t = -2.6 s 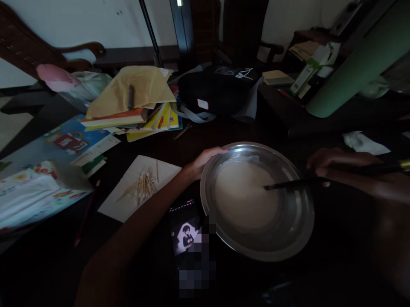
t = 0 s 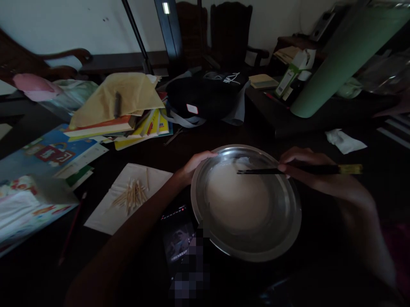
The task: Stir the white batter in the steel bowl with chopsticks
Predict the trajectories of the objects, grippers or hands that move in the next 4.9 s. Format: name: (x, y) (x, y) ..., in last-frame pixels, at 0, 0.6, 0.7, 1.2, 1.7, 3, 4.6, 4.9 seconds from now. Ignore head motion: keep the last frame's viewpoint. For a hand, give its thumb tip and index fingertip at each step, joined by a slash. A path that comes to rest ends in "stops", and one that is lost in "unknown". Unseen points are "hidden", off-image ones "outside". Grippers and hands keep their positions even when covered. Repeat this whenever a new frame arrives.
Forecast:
pair of black chopsticks with gold bands: (300, 171) (286, 189) (279, 183) (311, 177) (283, 177) (278, 186) (307, 188) (279, 183)
right hand: (280, 168)/(280, 170) (268, 195)/(268, 192) (263, 187)/(263, 184) (296, 172)/(292, 172) (267, 179)/(267, 179) (266, 190)/(263, 186) (290, 192)/(289, 190) (265, 186)/(263, 182)

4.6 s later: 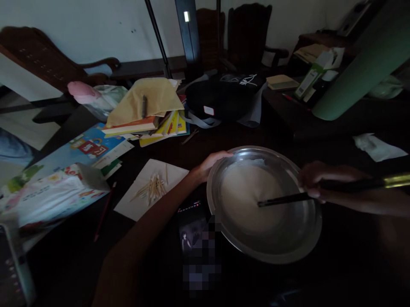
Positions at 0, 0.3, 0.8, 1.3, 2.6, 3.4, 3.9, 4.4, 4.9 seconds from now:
pair of black chopsticks with gold bands: (328, 193) (297, 186) (301, 189) (298, 198) (323, 199) (289, 194) (341, 192) (313, 179) (303, 198)
right hand: (309, 195)/(307, 194) (282, 188)/(279, 184) (286, 192)/(283, 188) (288, 205)/(284, 200) (308, 204)/(302, 200) (280, 198)/(267, 186) (319, 192)/(319, 195) (297, 178)/(291, 177) (292, 203)/(285, 198)

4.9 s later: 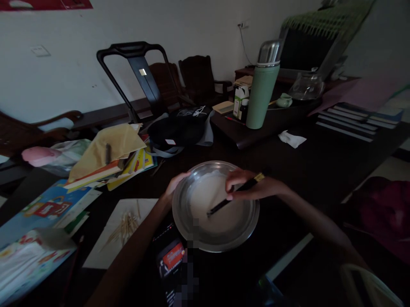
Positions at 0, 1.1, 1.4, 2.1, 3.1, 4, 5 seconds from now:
pair of black chopsticks with gold bands: (238, 193) (240, 181) (255, 178) (251, 180) hidden (242, 189) (216, 171)
left hand: (191, 173)/(197, 174) (155, 263)/(153, 236) (167, 196)/(171, 185) (191, 174)/(199, 179) (192, 174)/(201, 179) stops
right hand: (230, 199)/(230, 197) (230, 184)/(224, 176) (241, 181)/(241, 180) (234, 178)/(238, 181) unknown

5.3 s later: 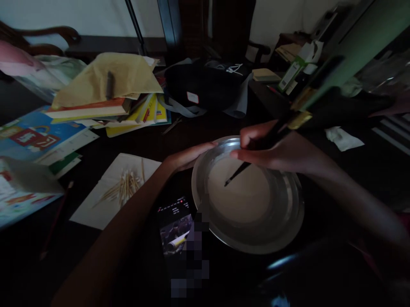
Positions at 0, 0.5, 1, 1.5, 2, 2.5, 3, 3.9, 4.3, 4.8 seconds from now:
pair of black chopsticks with gold bands: (272, 137) (323, 192) (325, 194) (319, 188) (322, 183) (312, 177) (310, 178) (300, 182) (310, 197) (294, 190)
right hand: (237, 158)/(251, 162) (281, 192)/(288, 195) (291, 193)/(296, 193) (287, 187)/(291, 187) (286, 183)/(291, 184) (277, 179)/(286, 183) (277, 179)/(283, 183) (271, 186)/(275, 187) (278, 199)/(281, 199) (271, 196)/(272, 194)

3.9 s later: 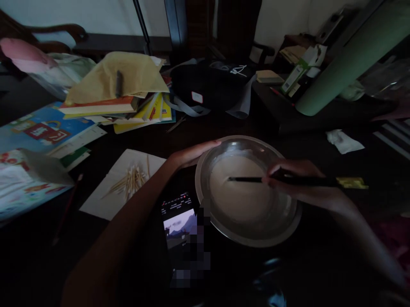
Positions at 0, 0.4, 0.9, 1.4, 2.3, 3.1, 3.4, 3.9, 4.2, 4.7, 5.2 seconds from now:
pair of black chopsticks with gold bands: (297, 181) (306, 195) (292, 188) (298, 185) (297, 192) (314, 188) (296, 183) (305, 198) (325, 197) (307, 184) (292, 176)
right hand: (270, 184)/(274, 185) (276, 196)/(279, 196) (270, 193)/(271, 192) (271, 188)/(273, 188) (270, 192)/(268, 191) (281, 187)/(281, 185) (270, 186)/(268, 184) (272, 198)/(269, 197) (287, 193)/(285, 192) (276, 184)/(275, 182) (268, 176)/(267, 177)

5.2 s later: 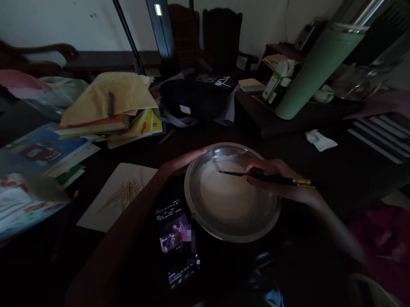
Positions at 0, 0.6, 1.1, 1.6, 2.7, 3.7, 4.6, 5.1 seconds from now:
pair of black chopsticks with gold bands: (267, 177) (266, 182) (270, 182) (298, 194) (261, 177) (280, 201) (277, 176) (267, 173)
right hand: (247, 179)/(248, 180) (248, 186)/(250, 185) (251, 185)/(251, 182) (275, 198)/(273, 195) (244, 183)/(245, 181) (257, 205)/(257, 201) (257, 183)/(258, 182) (247, 179)/(250, 178)

